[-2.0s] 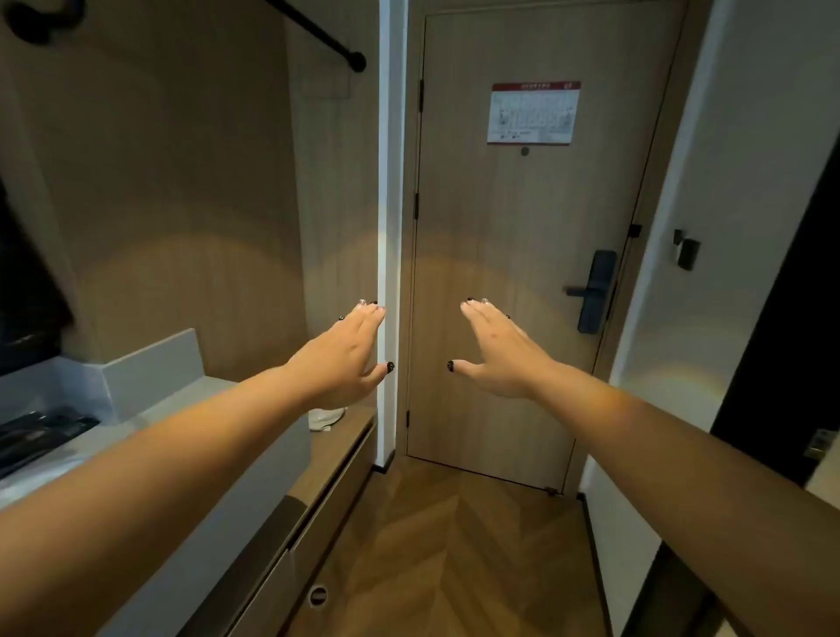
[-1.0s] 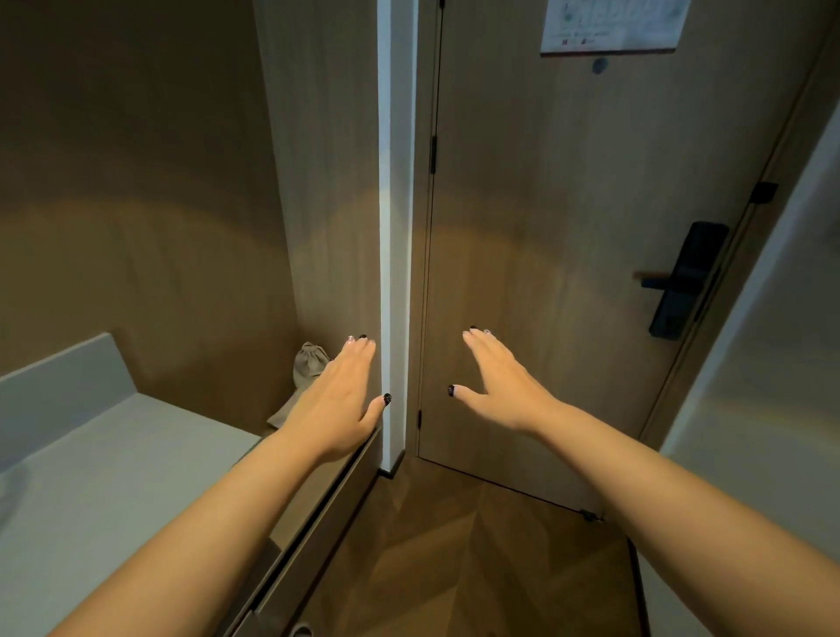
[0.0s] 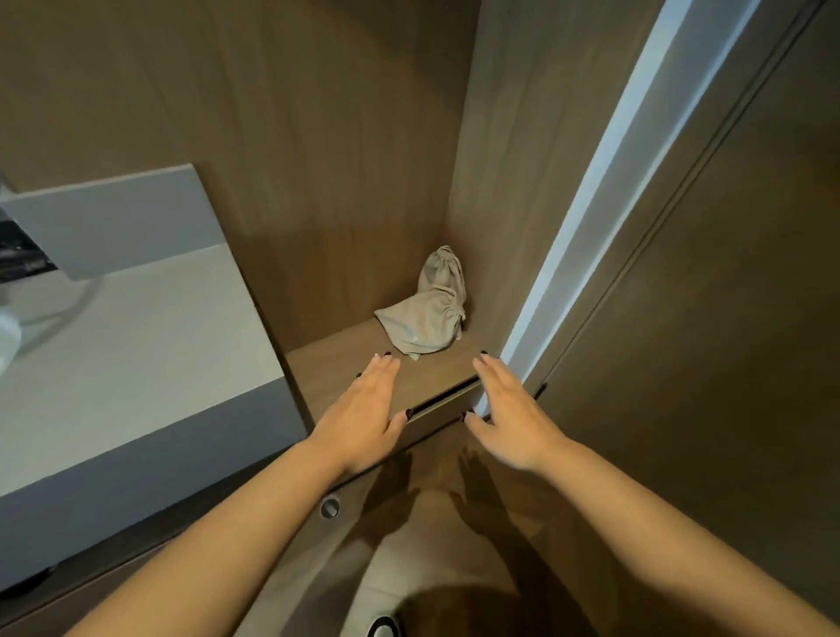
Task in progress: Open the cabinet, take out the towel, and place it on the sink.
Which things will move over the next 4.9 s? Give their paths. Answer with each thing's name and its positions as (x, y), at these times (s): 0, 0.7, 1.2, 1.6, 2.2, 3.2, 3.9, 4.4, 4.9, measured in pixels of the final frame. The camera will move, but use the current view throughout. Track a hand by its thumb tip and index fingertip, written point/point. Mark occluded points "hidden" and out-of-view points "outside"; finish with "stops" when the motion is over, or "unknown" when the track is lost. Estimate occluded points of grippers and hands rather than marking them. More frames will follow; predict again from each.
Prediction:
wooden flip-down cabinet door: (415, 427) (415, 427) (415, 427) (415, 427) (396, 432) (415, 462) (414, 482) (415, 482) (430, 483)
left hand: (409, 406)/(397, 351) (451, 385)/(420, 355) (443, 422)/(413, 400) (429, 444)/(409, 421) (404, 432)/(391, 422) (410, 482)/(413, 453) (414, 524)/(417, 492) (420, 527)/(412, 493) (390, 460)/(372, 446)
right hand: (463, 408)/(472, 350) (493, 370)/(476, 338) (471, 409)/(456, 381) (442, 428)/(431, 402) (419, 426)/(414, 414) (445, 462)/(420, 454) (453, 507)/(431, 482) (452, 505)/(431, 483) (434, 461)/(424, 437)

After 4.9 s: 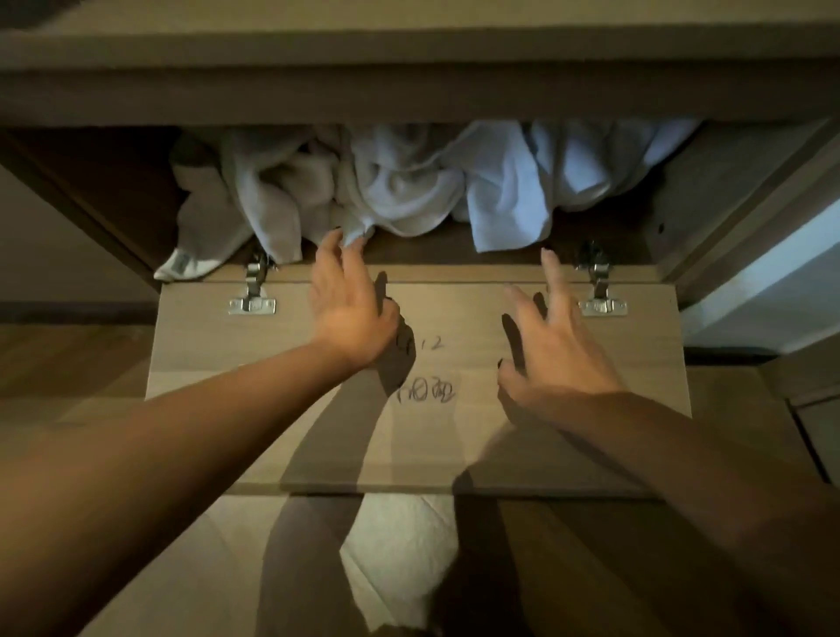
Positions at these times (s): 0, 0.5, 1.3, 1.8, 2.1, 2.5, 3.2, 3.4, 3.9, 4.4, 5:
white towel: (505, 184) (505, 184) (488, 306) (470, 326) (484, 369) (503, 349) (496, 397) (446, 338) (472, 336) (471, 344) (481, 352)
white towel: (282, 184) (282, 184) (282, 184) (282, 184) (282, 184) (282, 184) (282, 184) (282, 184) (282, 184) (287, 179) (319, 203)
left hand: (386, 301)/(355, 242) (425, 181)/(432, 113) (448, 420)/(466, 436) (411, 339)/(423, 329) (485, 298)/(457, 272) (471, 375)/(502, 375) (468, 365)/(460, 296) (429, 315)/(425, 288) (357, 354)/(345, 326) (330, 232)/(290, 200) (303, 272)/(320, 270)
right hand: (500, 364)/(503, 283) (486, 307)/(499, 248) (596, 260)/(554, 265) (487, 393)/(472, 406) (538, 391)/(530, 357) (516, 397)/(534, 264) (551, 342)/(611, 229) (423, 471)/(514, 285) (495, 392)/(509, 285) (488, 397)/(508, 298) (495, 409)/(514, 314)

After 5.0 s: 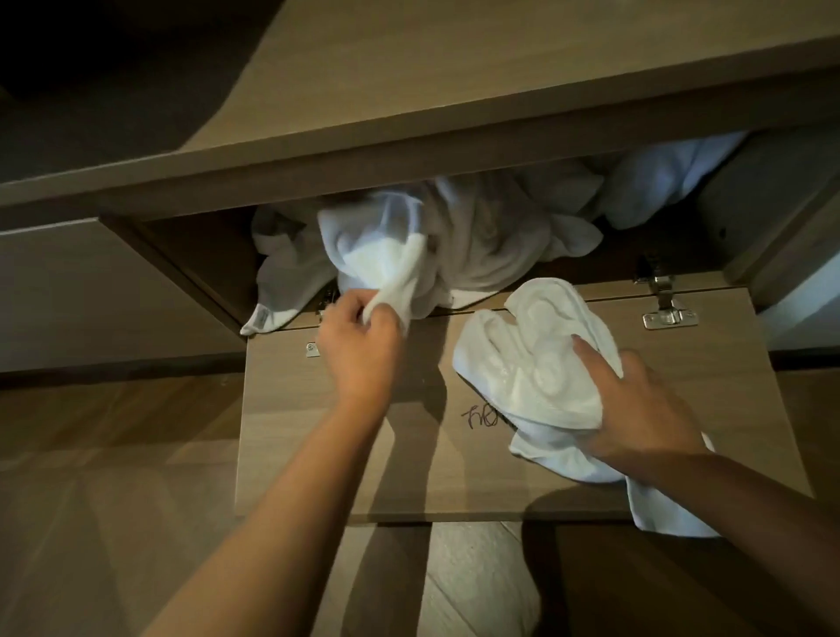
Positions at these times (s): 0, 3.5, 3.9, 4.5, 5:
white towel: (545, 374) (642, 404) (617, 486) (616, 497) outside
white towel: (381, 250) (439, 336) (563, 344) (568, 343) hidden
left hand: (379, 314)/(392, 310) (316, 261)/(326, 270) (544, 401)/(559, 299) (527, 387)/(511, 349) (493, 183)/(418, 141)
right hand: (570, 431)/(578, 334) (687, 395)/(671, 333) (566, 513)/(618, 406) (623, 538)/(618, 462) outside

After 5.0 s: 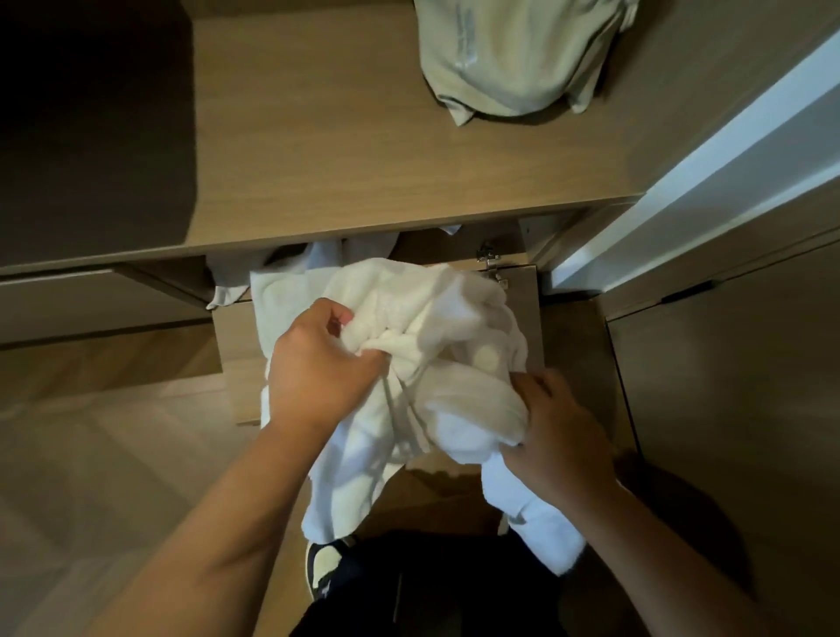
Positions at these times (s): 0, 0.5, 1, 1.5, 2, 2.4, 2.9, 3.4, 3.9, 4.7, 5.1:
white towel: (486, 407) (576, 415) hidden hidden hidden hidden hidden hidden hidden hidden hidden
white towel: (374, 368) (216, 374) hidden hidden hidden hidden hidden hidden hidden hidden hidden
left hand: (377, 347)/(352, 326) (18, 304)/outside unknown
right hand: (499, 442)/(503, 387) (579, 467)/(654, 323) unknown

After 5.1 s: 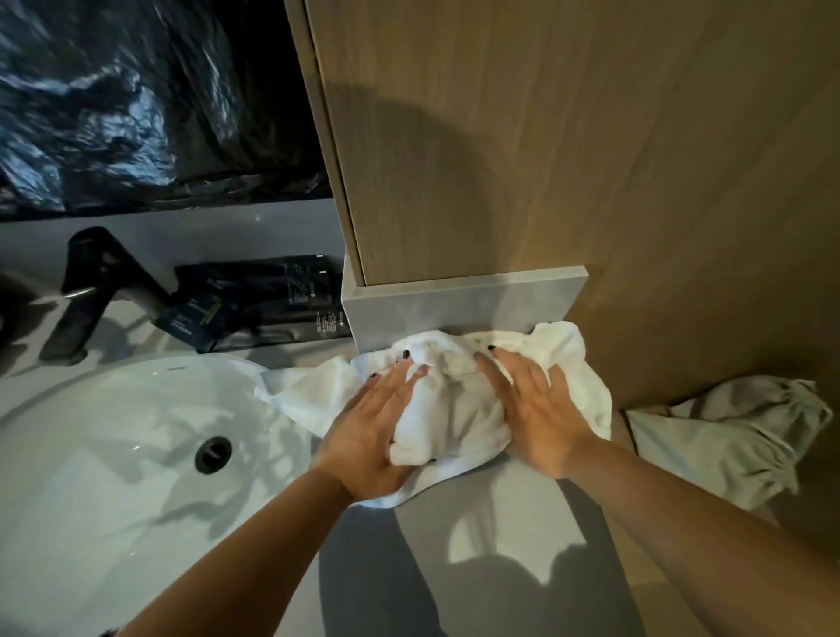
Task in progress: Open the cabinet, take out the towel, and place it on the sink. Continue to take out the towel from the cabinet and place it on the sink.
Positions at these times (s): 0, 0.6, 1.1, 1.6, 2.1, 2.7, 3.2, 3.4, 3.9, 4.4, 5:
white towel: (537, 611) (537, 611) (537, 611) (537, 611) (537, 611) (537, 611) (535, 585) (529, 579) (567, 598) (593, 611) (602, 628)
left hand: (428, 453)/(418, 363) (453, 459)/(408, 373) outside/(734, 606) outside outside outside (575, 612)/(558, 574) (566, 600)/(553, 563) (559, 598)/(573, 588) (601, 628)/(595, 599) (589, 603)/(589, 602)
right hand: (490, 426)/(491, 351) (547, 472)/(540, 390) outside outside outside outside (615, 585)/(613, 554) (608, 575)/(604, 546) (604, 587)/(602, 566) (607, 588)/(603, 571) (620, 625)/(612, 610)

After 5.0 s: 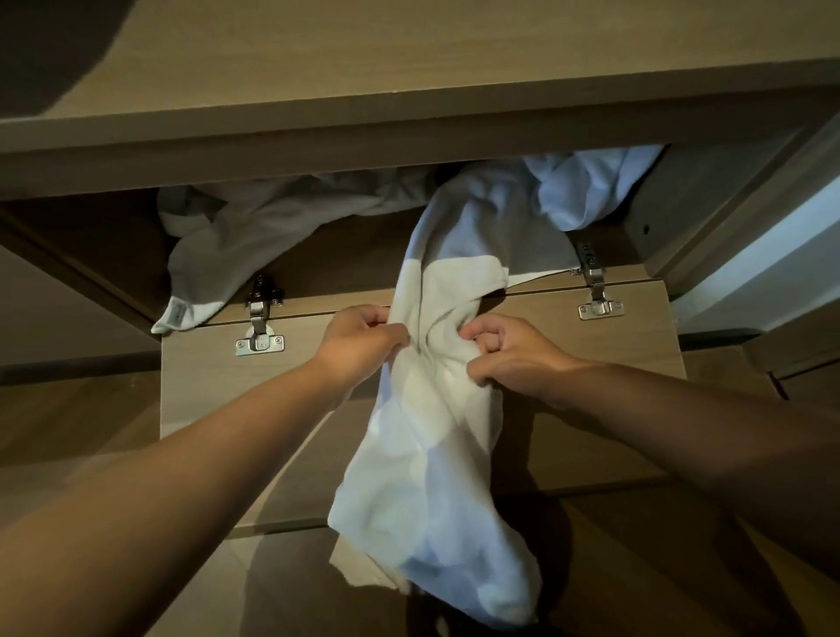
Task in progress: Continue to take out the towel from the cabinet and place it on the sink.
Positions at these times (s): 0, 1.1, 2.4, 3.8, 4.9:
white towel: (440, 394) (456, 350) (427, 383) (426, 365) hidden
white towel: (593, 184) (593, 184) (584, 185) (532, 282) hidden
left hand: (409, 339)/(409, 336) (418, 301)/(382, 274) (412, 318)/(384, 305) (423, 312)/(383, 294) unknown
right hand: (473, 382)/(457, 348) (443, 369)/(457, 217) (530, 258)/(536, 212) (533, 278)/(546, 256) unknown

